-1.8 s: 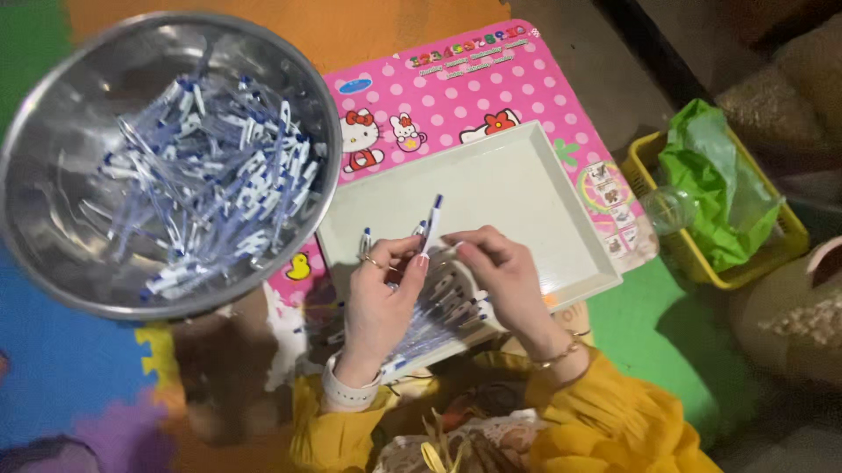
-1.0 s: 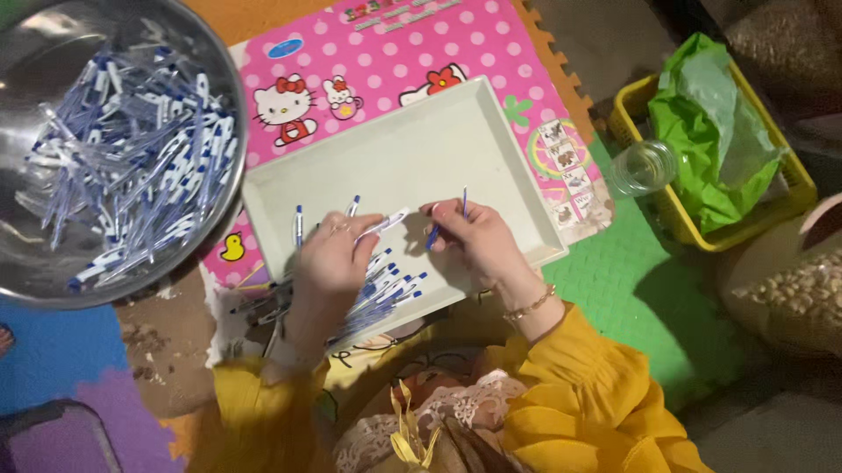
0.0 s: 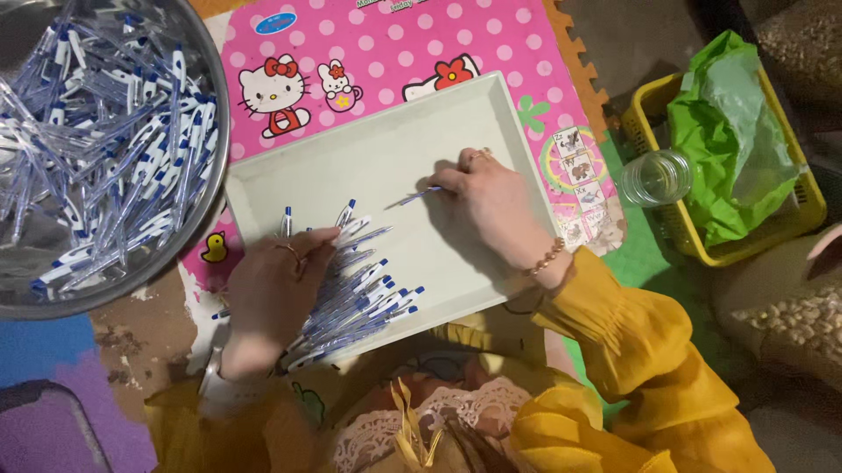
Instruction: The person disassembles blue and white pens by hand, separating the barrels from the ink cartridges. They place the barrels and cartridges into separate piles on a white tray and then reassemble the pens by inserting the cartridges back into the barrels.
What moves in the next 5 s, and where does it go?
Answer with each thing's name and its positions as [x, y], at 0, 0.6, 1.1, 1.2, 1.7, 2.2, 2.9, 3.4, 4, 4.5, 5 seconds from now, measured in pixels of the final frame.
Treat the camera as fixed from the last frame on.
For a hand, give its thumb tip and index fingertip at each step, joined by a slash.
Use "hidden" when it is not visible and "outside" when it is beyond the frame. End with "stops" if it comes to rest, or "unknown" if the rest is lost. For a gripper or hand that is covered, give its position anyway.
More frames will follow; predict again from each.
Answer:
clear pen barrel with white clip: [342, 236] [392, 156] [382, 163] [382, 163] [382, 163] [382, 163] [393, 168] [399, 170] stops
clear pen barrel with white clip: hidden hidden hidden hidden hidden hidden hidden [284, 241] [382, 264] [380, 268] [372, 267]
thin blue ink cartridge: [413, 196] [435, 198] [448, 171] [463, 150] [473, 137] [468, 125] [477, 117] [490, 140] stops
blue pen plunger: hidden hidden hidden hidden hidden hidden hidden [288, 212] [389, 206] [395, 204] [380, 210]
short thin blue pry tool: hidden hidden hidden hidden hidden hidden hidden [427, 222] [397, 248] [394, 260] [383, 264]
left hand: [330, 246]/[337, 235] [405, 180]/[402, 165] [395, 221]/[398, 214] [374, 216]/[374, 208] [358, 214]/[356, 216] [452, 142]/[452, 131] [406, 177]/[388, 138] [290, 247]/[279, 231] [371, 264]/[385, 229] [373, 259]/[387, 229] [363, 263]/[374, 233]
right hand: [427, 194]/[422, 191] [463, 184]/[453, 184] [460, 159]/[466, 163] [470, 138]/[473, 147] [507, 145]/[501, 126] [484, 150]/[485, 128] [474, 143]/[489, 128] [436, 227]/[428, 221] [403, 251]/[397, 240] [404, 262]/[395, 252] [388, 265]/[383, 258]

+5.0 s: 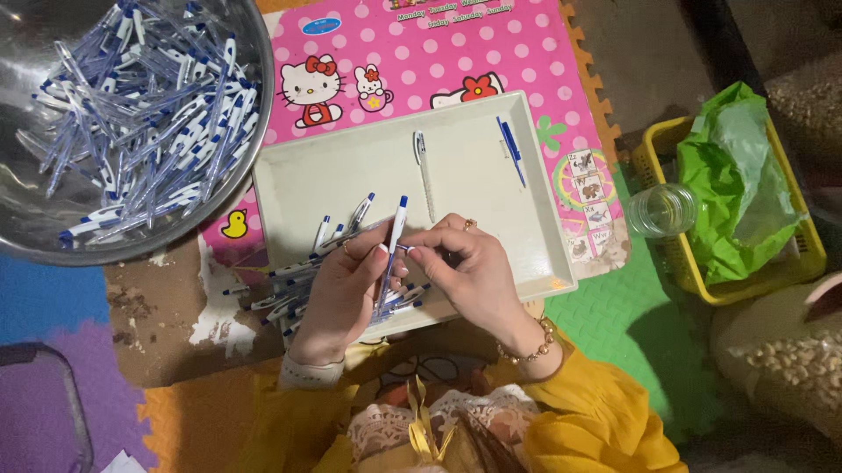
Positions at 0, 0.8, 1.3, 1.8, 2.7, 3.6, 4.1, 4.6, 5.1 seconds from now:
clear pen barrel with white clip: [391, 252] [387, 240] [383, 248] [379, 229] [449, 188] [404, 169] [409, 161] stops
thin blue ink cartridge: hidden hidden hidden [426, 192] [480, 201] [498, 182] [493, 176] [504, 180] [504, 180]
blue pen plunger: [403, 201] [387, 192] [407, 216] [435, 222] [506, 188] [508, 185] [489, 172] [480, 177] [480, 177]
short thin blue pry tool: [404, 247] [429, 214] [443, 197] [464, 205] [506, 190] hidden hidden [546, 171] [551, 181]
left hand: [382, 249]/[393, 223] [378, 244]/[382, 216] [364, 253]/[386, 237] [356, 229]/[385, 212] [448, 185]/[452, 182] [405, 169]/[394, 133] [375, 238]/[363, 204] [345, 252]/[333, 226] [499, 148]/[491, 129]
right hand: [408, 248]/[405, 242] [406, 242]/[397, 236] [428, 192]/[411, 194] [438, 206]/[424, 208] [472, 193]/[465, 190] [480, 208]/[486, 187] [500, 199]/[510, 190] [524, 185]/[528, 176] [513, 191]/[525, 186]

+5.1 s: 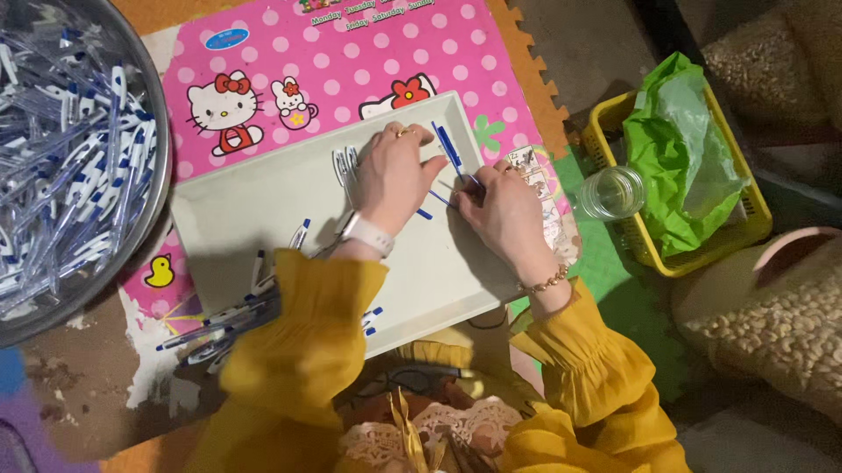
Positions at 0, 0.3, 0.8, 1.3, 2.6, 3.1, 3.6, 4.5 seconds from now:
clear pen barrel with white clip: hidden hidden hidden hidden [302, 272] [326, 288] [350, 312] [357, 323]
blue pen plunger: hidden hidden hidden hidden hidden [273, 265] [318, 270] [340, 272]
short thin blue pry tool: [497, 190] [500, 197] [504, 189] [303, 191] hidden hidden [353, 308] hidden
left hand: [440, 160]/[429, 141] [447, 159]/[437, 146] [432, 157]/[427, 151] [244, 229]/[244, 228] [290, 280]/[279, 281] [319, 291]/[297, 260] [346, 318]/[327, 261] [353, 329]/[348, 279]
right hand: [462, 201]/[474, 193] [473, 203]/[482, 196] [471, 196]/[475, 184] [290, 210]/[294, 199] [339, 265]/[334, 252] [368, 292]/[363, 272] [355, 306]/[345, 301] [364, 313]/[360, 314]

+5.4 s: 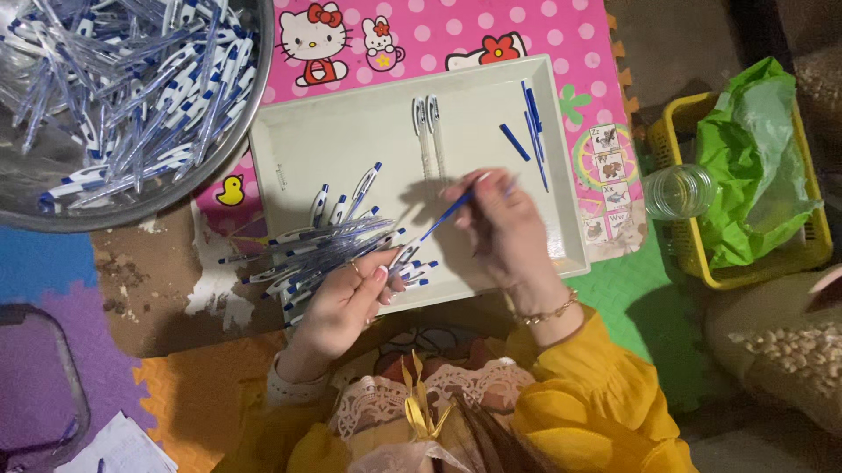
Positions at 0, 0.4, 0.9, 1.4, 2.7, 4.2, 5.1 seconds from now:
clear pen barrel with white clip: [395, 265] [390, 255] [345, 235] [311, 187] [399, 145] stops
clear pen barrel with white clip: hidden hidden [360, 193] [360, 193] [359, 191] [381, 232] [369, 234]
thin blue ink cartridge: [432, 230] [435, 217] [434, 194] [461, 179] [522, 156] stops
blue pen plunger: [457, 206] [440, 246] [436, 212] [469, 197] [490, 171] stops
blue pen plunger: hidden hidden [378, 162] [378, 162] [377, 165] [396, 182] [394, 212]
short thin blue pry tool: hidden hidden [481, 188] [520, 177] hidden [393, 231] [428, 189]
left hand: [381, 270]/[399, 252] [374, 263]/[390, 243] [343, 243]/[353, 215] [314, 190]/[312, 165] [363, 201]/[351, 191] [372, 224]/[386, 205] [356, 235]/[375, 206]
right hand: [486, 175]/[468, 185] [441, 216]/[436, 217] [441, 181]/[445, 191] [477, 167]/[479, 180] [503, 200]/[499, 200] [402, 231]/[397, 227] [397, 192]/[391, 193]

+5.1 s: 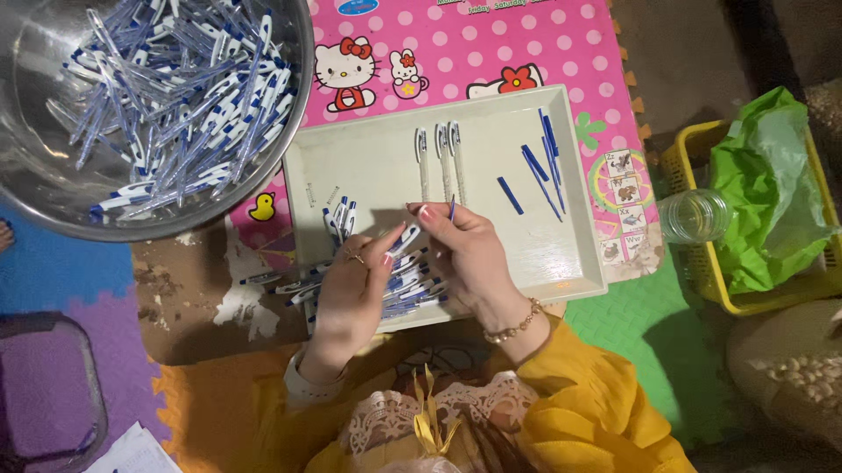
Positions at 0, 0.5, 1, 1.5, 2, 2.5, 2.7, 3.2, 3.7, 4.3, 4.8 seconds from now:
clear pen barrel with white clip: [422, 167] [422, 167] [422, 167] [422, 167] [422, 167] [422, 167] [422, 167] [421, 166] [437, 153] [437, 165] [437, 165]
clear pen barrel with white clip: [393, 251] [359, 250] [362, 232] [325, 226] [331, 199] [316, 196] [366, 196] [430, 158] [446, 155] [445, 163] [445, 163]
thin blue ink cartridge: hidden hidden [386, 223] [401, 204] [407, 200] [446, 212] [498, 225] [518, 203] [523, 204] [530, 206] [530, 206]
blue pen plunger: [510, 196] [510, 196] [510, 196] [510, 196] [510, 196] [510, 196] [510, 196] [510, 196] [523, 177] stops
blue pen plunger: [418, 230] [416, 245] [396, 241] [441, 220] [450, 217] [486, 226] [530, 225] [527, 179] [532, 180] [533, 188] [533, 188]
short thin blue pry tool: [451, 209] [448, 214] [419, 213] [476, 191] [488, 190] [522, 200] [563, 196] hidden hidden [439, 219] [431, 232]
left hand: [382, 251]/[400, 225] [345, 258]/[361, 234] [337, 246]/[358, 223] [314, 244]/[318, 218] [327, 209]/[328, 191] [305, 195]/[294, 198] [361, 205]/[357, 190] [420, 188]/[407, 156] [458, 189]/[423, 142] [328, 222]/[318, 222] [343, 239]/[327, 211]
right hand: [422, 211]/[416, 212] [416, 217]/[408, 217] [393, 223]/[392, 231] [447, 192]/[448, 204] [458, 190]/[459, 201] [496, 200]/[496, 210] [538, 197]/[538, 207] [510, 189]/[518, 172] [522, 199]/[534, 172] [442, 219]/[430, 209] [443, 235]/[425, 222]

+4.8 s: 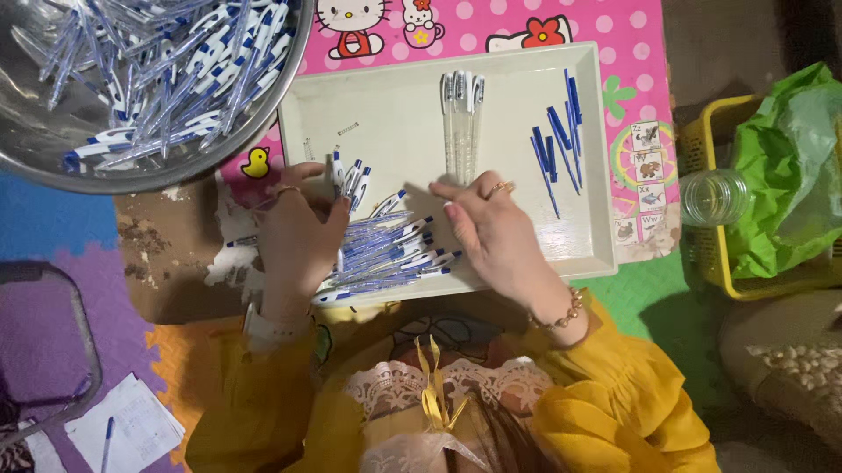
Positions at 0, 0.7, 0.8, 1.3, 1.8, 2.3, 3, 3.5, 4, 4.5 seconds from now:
clear pen barrel with white clip: [337, 188] [411, 225] [409, 227] [406, 224] [399, 215] [393, 233] [360, 227] [372, 226] [345, 228] [379, 191]
thin blue ink cartridge: hidden hidden hidden hidden hidden hidden hidden [411, 218] [431, 192] [432, 191]
blue pen plunger: [335, 156] [419, 168] [418, 170] [423, 180] [401, 170] [425, 197] [458, 190] [443, 209] [467, 198] [471, 198]
short thin blue pry tool: [437, 200] [423, 221] [421, 221] [438, 208] [455, 195] [471, 182] [508, 171] [473, 195] [494, 185] [499, 189]
left hand: [343, 203]/[327, 171] [406, 228]/[411, 187] [407, 227]/[412, 187] [402, 234]/[408, 191] [398, 232]/[392, 187] [376, 242]/[396, 216] [347, 235]/[365, 211] [351, 236]/[370, 208] [338, 239]/[351, 217] [379, 214]/[375, 189]
right hand: [451, 205]/[432, 189] [429, 226]/[428, 218] [428, 225]/[427, 217] [424, 225]/[420, 220] [413, 220]/[409, 212] [441, 177]/[435, 184] [481, 160]/[473, 165] [439, 191]/[441, 205] [458, 180]/[464, 191] [465, 180]/[468, 188]

